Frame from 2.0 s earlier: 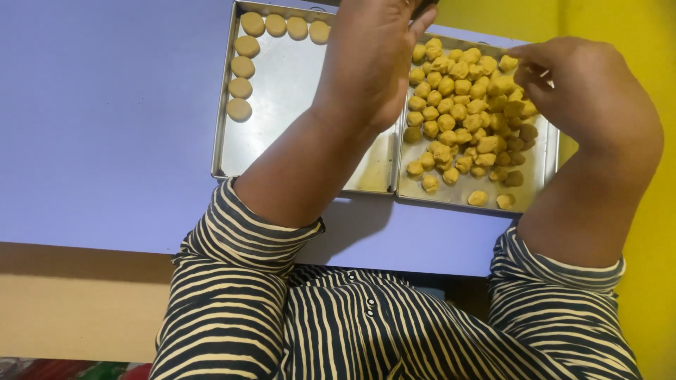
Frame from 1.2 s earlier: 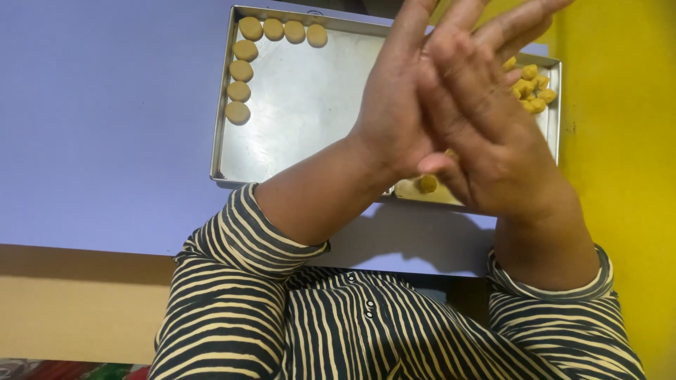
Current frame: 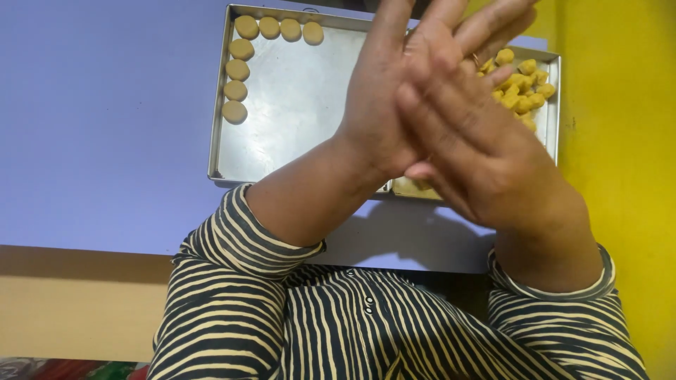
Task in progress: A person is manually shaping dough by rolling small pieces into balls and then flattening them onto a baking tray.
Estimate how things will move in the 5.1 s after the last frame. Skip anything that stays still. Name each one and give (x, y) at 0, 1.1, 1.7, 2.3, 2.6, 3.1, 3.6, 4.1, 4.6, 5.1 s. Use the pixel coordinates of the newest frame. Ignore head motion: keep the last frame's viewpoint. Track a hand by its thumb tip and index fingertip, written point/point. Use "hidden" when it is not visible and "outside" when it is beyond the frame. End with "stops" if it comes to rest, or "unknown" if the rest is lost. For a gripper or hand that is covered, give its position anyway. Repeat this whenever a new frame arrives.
yellow dough piece: hidden (390, 92) (429, 75) (407, 91) (408, 90) (414, 86) (421, 83) (427, 79) (408, 91) hidden
right hand: (405, 170)/(405, 98) (394, 222)/(385, 133) (431, 132)/(447, 56) (402, 197)/(395, 126) (419, 170)/(415, 106) (406, 199)/(402, 129) (412, 147)/(433, 74) (434, 123)/(445, 63) (414, 162)/(411, 103) (404, 189)/(396, 124)

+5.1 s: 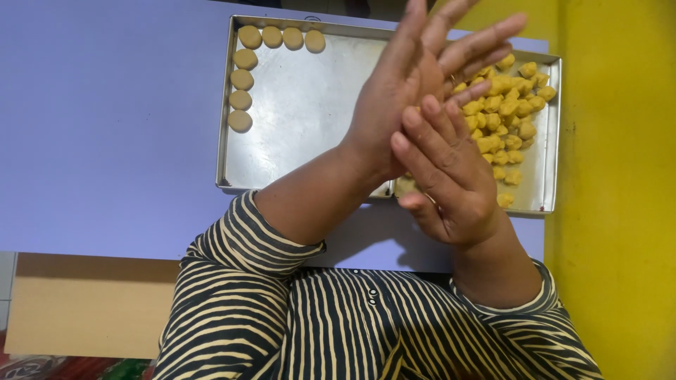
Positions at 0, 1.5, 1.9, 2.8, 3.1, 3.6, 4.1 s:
yellow dough piece: hidden (425, 95) (432, 98) (415, 102) (429, 93) (415, 104) (407, 115)
left hand: (410, 9)/outside (394, 5)/outside (407, 7)/outside (384, 0)/outside (406, 9)/outside (384, 3)/outside (402, 4)/outside
right hand: (407, 202)/(399, 140) (430, 146)/(444, 86) (439, 145)/(450, 83) (424, 169)/(427, 106) (429, 144)/(446, 79) (431, 173)/(426, 110) (412, 205)/(402, 140)

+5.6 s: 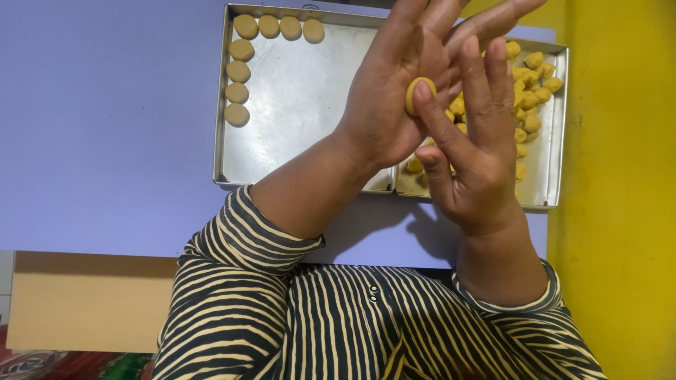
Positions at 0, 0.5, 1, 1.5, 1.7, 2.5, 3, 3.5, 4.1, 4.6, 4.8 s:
yellow dough piece: (419, 96) (416, 93) (422, 96) (423, 95) (432, 101) (431, 104) (430, 101) (430, 106) (433, 108) (439, 122) (432, 125)
right hand: (426, 151)/(418, 88) (431, 154)/(427, 88) (453, 151)/(449, 84) (435, 166)/(420, 108) (428, 161)/(413, 104) (441, 152)/(431, 96) (429, 162)/(410, 107) (445, 168)/(441, 107) (470, 153)/(479, 88) (451, 130)/(457, 102) (443, 133)/(449, 114)

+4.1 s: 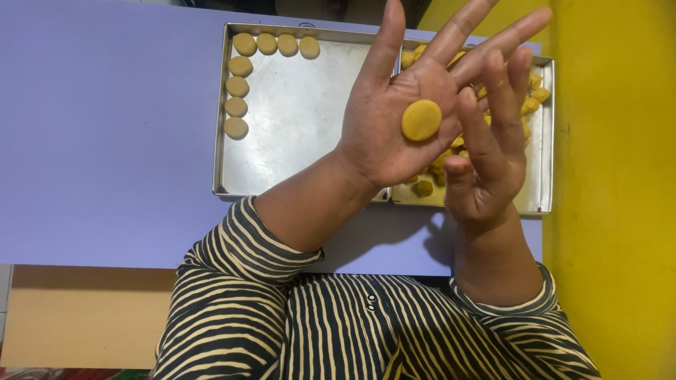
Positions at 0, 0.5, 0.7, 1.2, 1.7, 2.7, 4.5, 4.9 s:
yellow dough piece: (421, 120) (428, 133) (422, 136) (450, 111) (445, 102) hidden hidden (327, 50)
left hand: (391, 5)/outside (407, 21)/outside (402, 20)/outside (436, 56)/(455, 54) (443, 113)/(433, 103) (336, 30)/(323, 24) unknown
right hand: (458, 162)/(463, 101) (440, 141)/(444, 115) (433, 144)/(437, 126) (451, 117)/(477, 81) (444, 110)/(463, 74) (462, 99)/(500, 52) (402, 144)/(399, 112) (403, 141)/(401, 111)

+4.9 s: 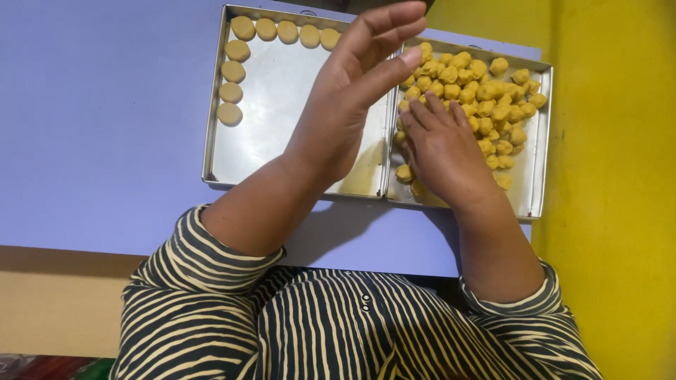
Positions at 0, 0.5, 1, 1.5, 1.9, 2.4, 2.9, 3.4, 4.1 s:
yellow dough piece: (399, 137) (400, 138) (400, 138) (366, 133) (372, 125) (365, 123) (355, 128) hidden hidden
left hand: (416, 60)/(419, 17) (382, 64)/(394, 42) (374, 62)/(387, 46) (353, 57)/(411, 46) (344, 58)/(409, 46) (324, 51)/(392, 32) (324, 52)/(390, 29) (345, 56)/(411, 44) (332, 53)/(395, 34)
right hand: (402, 139)/(402, 109) (403, 141)/(403, 128) (403, 144)/(407, 131) (376, 141)/(364, 118) (370, 156)/(371, 109) (366, 167)/(368, 123) (358, 191)/(351, 148) (358, 173)/(360, 126) (355, 184)/(350, 141)

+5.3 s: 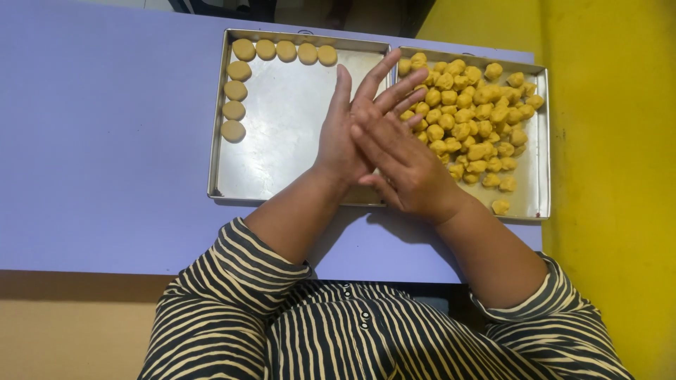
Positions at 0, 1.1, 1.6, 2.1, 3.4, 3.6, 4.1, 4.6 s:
yellow dough piece: hidden hidden (370, 124) (355, 129) (357, 129) (358, 130) (359, 130) (368, 133)
left hand: (333, 67)/(393, 47) (340, 72)/(399, 54) (327, 68)/(387, 47) (323, 62)/(385, 38) (315, 56)/(389, 31) (319, 59)/(392, 34) (321, 60)/(393, 36) (333, 63)/(401, 41)
right hand: (361, 178)/(357, 133) (364, 185)/(360, 139) (373, 163)/(373, 117) (368, 179)/(361, 130) (379, 159)/(368, 121) (372, 160)/(362, 125) (382, 159)/(368, 124) (368, 166)/(357, 138)

